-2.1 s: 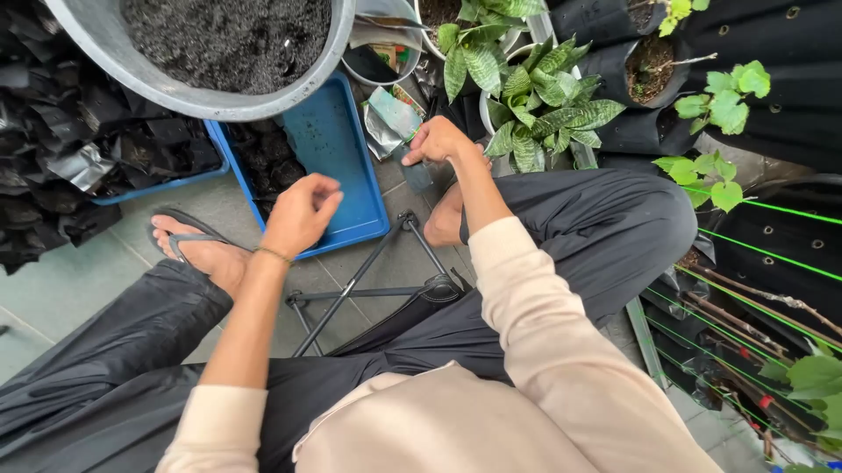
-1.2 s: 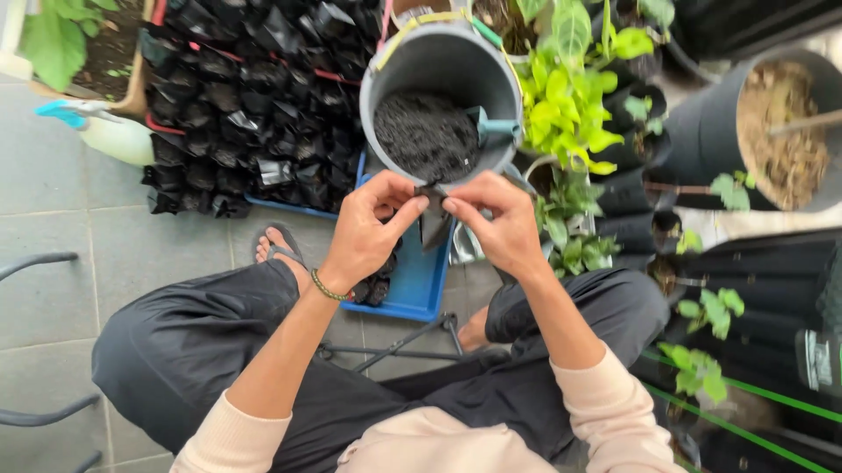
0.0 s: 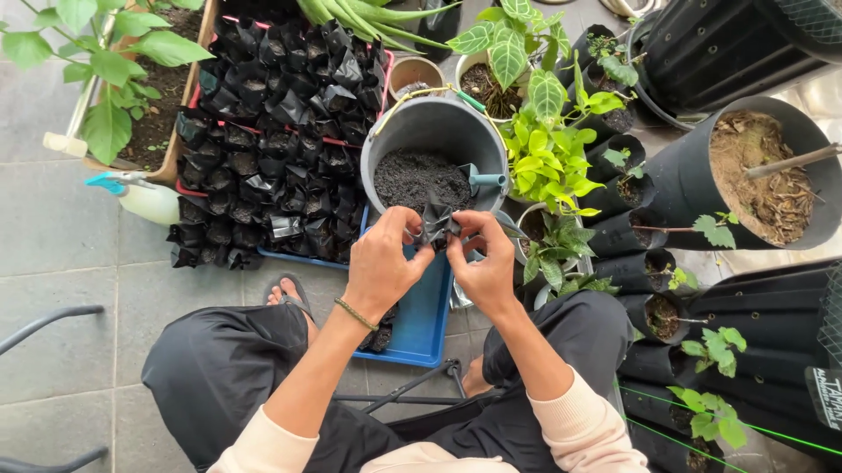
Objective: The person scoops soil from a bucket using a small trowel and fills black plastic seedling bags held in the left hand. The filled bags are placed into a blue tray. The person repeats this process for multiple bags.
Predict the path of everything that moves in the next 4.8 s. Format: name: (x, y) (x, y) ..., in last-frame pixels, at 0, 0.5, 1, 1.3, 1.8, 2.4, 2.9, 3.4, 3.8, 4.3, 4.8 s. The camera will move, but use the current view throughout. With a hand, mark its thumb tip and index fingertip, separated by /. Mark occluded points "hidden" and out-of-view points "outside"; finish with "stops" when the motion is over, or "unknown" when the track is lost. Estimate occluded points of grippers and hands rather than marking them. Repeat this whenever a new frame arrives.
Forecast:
black plastic seedling bag: (438, 226) (441, 232) (445, 230) (442, 227) (444, 225) (436, 216) (421, 233) (434, 240) (439, 236) (450, 234) (446, 231)
left hand: (425, 246)/(419, 231) (428, 238)/(426, 234) (417, 229)/(419, 224) (416, 223)/(419, 222) (417, 222)/(421, 224) (418, 223)/(412, 220) (404, 230)/(404, 219) (401, 222)/(407, 216) (418, 230)/(411, 227) (426, 238)/(422, 237) (421, 230)/(424, 226)
right hand: (451, 235)/(455, 214) (446, 239)/(457, 216) (462, 223)/(477, 221) (472, 226)/(469, 212) (471, 227)/(468, 219) (442, 232)/(455, 212) (454, 235)/(454, 210) (474, 220)/(468, 223) (475, 214)/(474, 202) (460, 232)/(484, 240) (477, 227)/(482, 231)

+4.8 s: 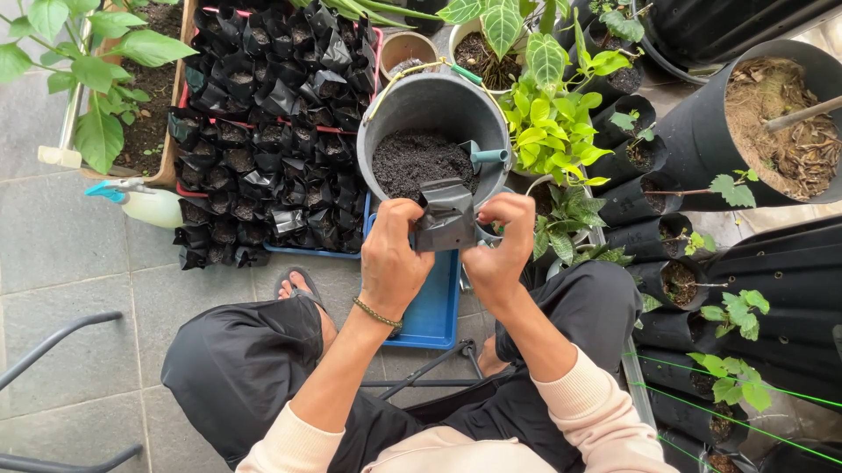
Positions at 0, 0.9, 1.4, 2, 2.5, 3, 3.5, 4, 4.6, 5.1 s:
left hand: (419, 217)/(420, 214) (400, 212)/(408, 215) (421, 212)/(422, 214) (403, 213)/(408, 214) (407, 210)/(409, 210) (420, 212)/(419, 207) (415, 206)/(402, 210) (420, 215)/(411, 206) (430, 231)/(422, 211) (443, 238)/(426, 223)
right hand: (476, 210)/(481, 214) (470, 197)/(488, 206) (458, 207)/(465, 203) (470, 207)/(474, 219) (478, 204)/(480, 211) (463, 205)/(471, 211) (472, 197)/(486, 203) (466, 215)/(475, 200) (463, 224)/(462, 206) (464, 216)/(462, 202)

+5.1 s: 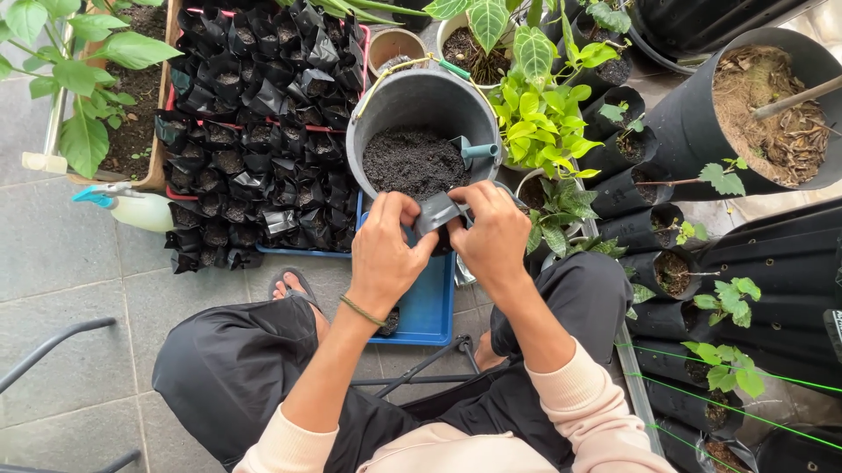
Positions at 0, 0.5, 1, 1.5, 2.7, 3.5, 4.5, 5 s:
black plastic seedling bag: (437, 218) (433, 239) (424, 238) (428, 233) (414, 223) (380, 204) (355, 208) (352, 205)
metal spoon with teal handle: hidden hidden hidden hidden hidden hidden (441, 167) (432, 145)
left hand: (433, 232)/(415, 218) (430, 259)/(437, 192) (438, 249)/(434, 207) (432, 248)/(433, 202) (435, 244)/(421, 200) (408, 219)/(385, 175) (377, 215)/(354, 171) (369, 212)/(346, 167)
right hand: (453, 210)/(451, 196) (445, 235)/(448, 221) (421, 281)/(432, 254) (394, 291)/(426, 248) (475, 246)/(462, 225) (445, 192)/(447, 191) (455, 182)/(444, 178) (442, 162)/(438, 156)

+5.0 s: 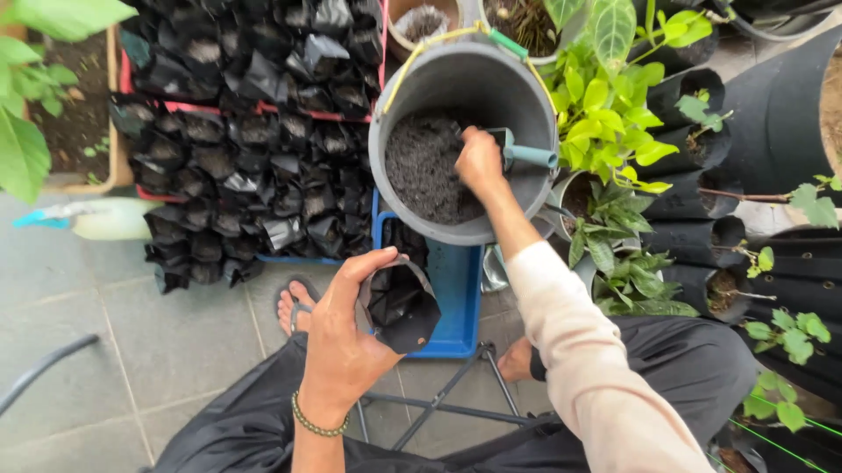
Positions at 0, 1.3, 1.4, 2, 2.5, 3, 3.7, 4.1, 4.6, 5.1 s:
black plastic seedling bag: (400, 305) (387, 291) (390, 289) (445, 195) (458, 199) (467, 197) (482, 213) (486, 212) (482, 210) (468, 205)
metal spoon with teal handle: (459, 133) (485, 198) (494, 194) (562, 180) (524, 201) (500, 198) (534, 208) (525, 206) (521, 210) (544, 194)
left hand: (422, 310)/(390, 251) (433, 304)/(377, 243) (437, 299)/(384, 244) (470, 214)/(441, 167) (459, 215)/(455, 173) (482, 214)/(462, 168) (494, 224)/(484, 175) (506, 223)/(490, 172) (504, 221)/(488, 170) (487, 215)/(473, 165)
right hand: (471, 155)/(465, 146) (490, 204)/(483, 199) (503, 199)/(497, 191) (573, 187)/(571, 180) (536, 208)/(532, 199) (521, 213)/(505, 197) (556, 216)/(549, 212) (536, 210)/(540, 213) (529, 211)/(531, 214) (570, 199)/(562, 196)

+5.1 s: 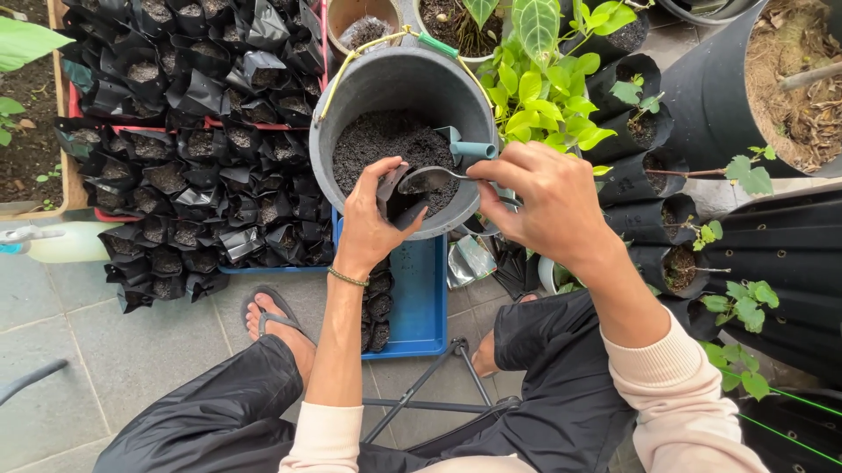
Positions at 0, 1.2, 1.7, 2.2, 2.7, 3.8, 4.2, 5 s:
black plastic seedling bag: (401, 197) (350, 194) (356, 185) (385, 191) (413, 196) stops
metal spoon with teal handle: (458, 177) (433, 186) (442, 182) (466, 174) (444, 190) stops
left hand: (423, 205)/(400, 158) (379, 200)/(343, 159) (382, 194)/(348, 155) (404, 204)/(379, 165) (427, 208)/(408, 166) (425, 207)/(402, 158) stops
right hand: (482, 180)/(473, 178) (439, 189)/(439, 187) (443, 185)/(440, 179) (479, 178)/(476, 171) (450, 197)/(448, 189) (452, 198)/(446, 194) (446, 199)/(441, 194) (445, 197)/(439, 188)

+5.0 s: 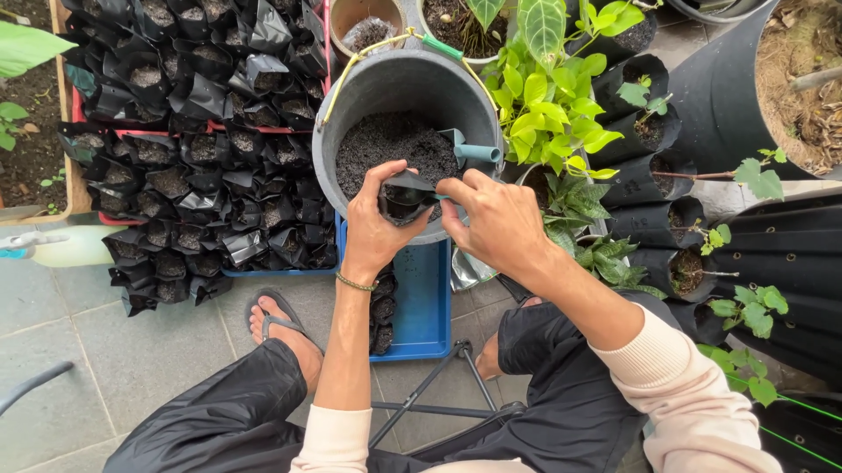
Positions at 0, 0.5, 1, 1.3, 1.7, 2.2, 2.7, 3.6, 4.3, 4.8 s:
black plastic seedling bag: (407, 198) (398, 198) (436, 204) (437, 212) (403, 202) (333, 184) (332, 181) (396, 202) stops
metal spoon with teal handle: (438, 197) (459, 180) (444, 159) (433, 170) (440, 155) (432, 179) (423, 185) (439, 199) (435, 197) (429, 200)
left hand: (430, 209)/(405, 161) (421, 209)/(393, 159) (457, 231)/(426, 161) (461, 228)/(444, 174) (434, 213)/(405, 172) (369, 195)/(326, 150) (373, 192)/(326, 148) (414, 212)/(387, 164) (416, 204)/(385, 158) (418, 209)/(393, 157)
right hand: (445, 202)/(440, 192) (469, 198)/(478, 180) (460, 185)/(466, 184) (452, 190)/(457, 186) (450, 170)/(453, 159) (439, 185)/(436, 179) (427, 189)/(423, 183) (447, 205)/(446, 196) (457, 200)/(445, 199) (443, 201)/(435, 198)

